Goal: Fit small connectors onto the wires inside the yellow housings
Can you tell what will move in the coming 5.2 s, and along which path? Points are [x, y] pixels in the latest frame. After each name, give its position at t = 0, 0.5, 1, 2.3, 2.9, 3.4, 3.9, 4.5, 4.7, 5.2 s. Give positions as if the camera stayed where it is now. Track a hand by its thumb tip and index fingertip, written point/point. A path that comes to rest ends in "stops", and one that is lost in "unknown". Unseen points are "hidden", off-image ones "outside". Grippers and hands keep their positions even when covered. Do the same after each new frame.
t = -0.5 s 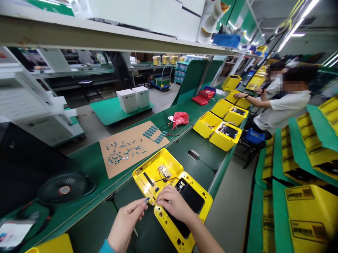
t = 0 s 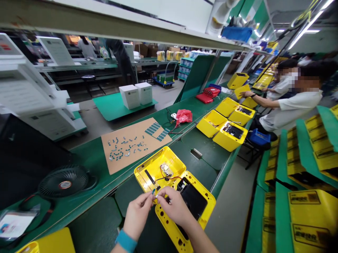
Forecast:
left hand: [153, 195]/[154, 193] [156, 197]/[156, 193] [157, 197]/[157, 194] [158, 198]/[160, 195] [114, 235]/[119, 215] unknown
right hand: [159, 197]/[158, 200] [160, 196]/[160, 199] [161, 196]/[162, 200] [160, 195]/[161, 198] [142, 158]/[142, 157] [118, 160]/[121, 158] outside unknown

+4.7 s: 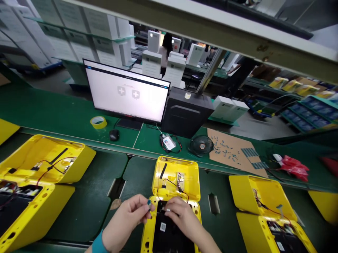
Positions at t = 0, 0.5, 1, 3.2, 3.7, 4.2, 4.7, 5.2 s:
small teal connector board: [149, 203] [157, 202] [160, 205] [171, 171] stops
small teal connector board: hidden hidden hidden hidden [179, 195] outside outside outside
grey ribbon wire: [166, 210] [167, 204] [164, 208] [172, 180] stops
left hand: [152, 205]/[151, 210] [158, 206]/[158, 203] [163, 208]/[162, 205] unknown
right hand: [168, 213]/[163, 210] [170, 205]/[167, 205] [166, 210]/[165, 213] unknown

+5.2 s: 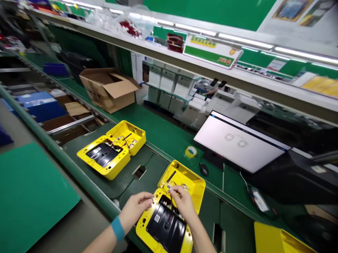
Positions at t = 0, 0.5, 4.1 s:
small teal connector board: [153, 198] [161, 189] hidden
grey ribbon wire: [170, 188] [163, 192] hidden
left hand: [154, 200]/[155, 199] [161, 192]/[161, 190] outside
right hand: [171, 191]/[169, 192] [164, 194]/[164, 197] outside

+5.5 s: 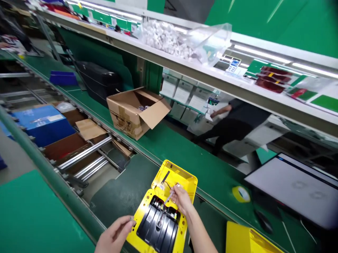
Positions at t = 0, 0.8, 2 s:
grey ribbon wire: [170, 197] [160, 195] [157, 196]
right hand: [172, 187]/[170, 190] [162, 194]/[161, 199] [157, 198]/[158, 204]

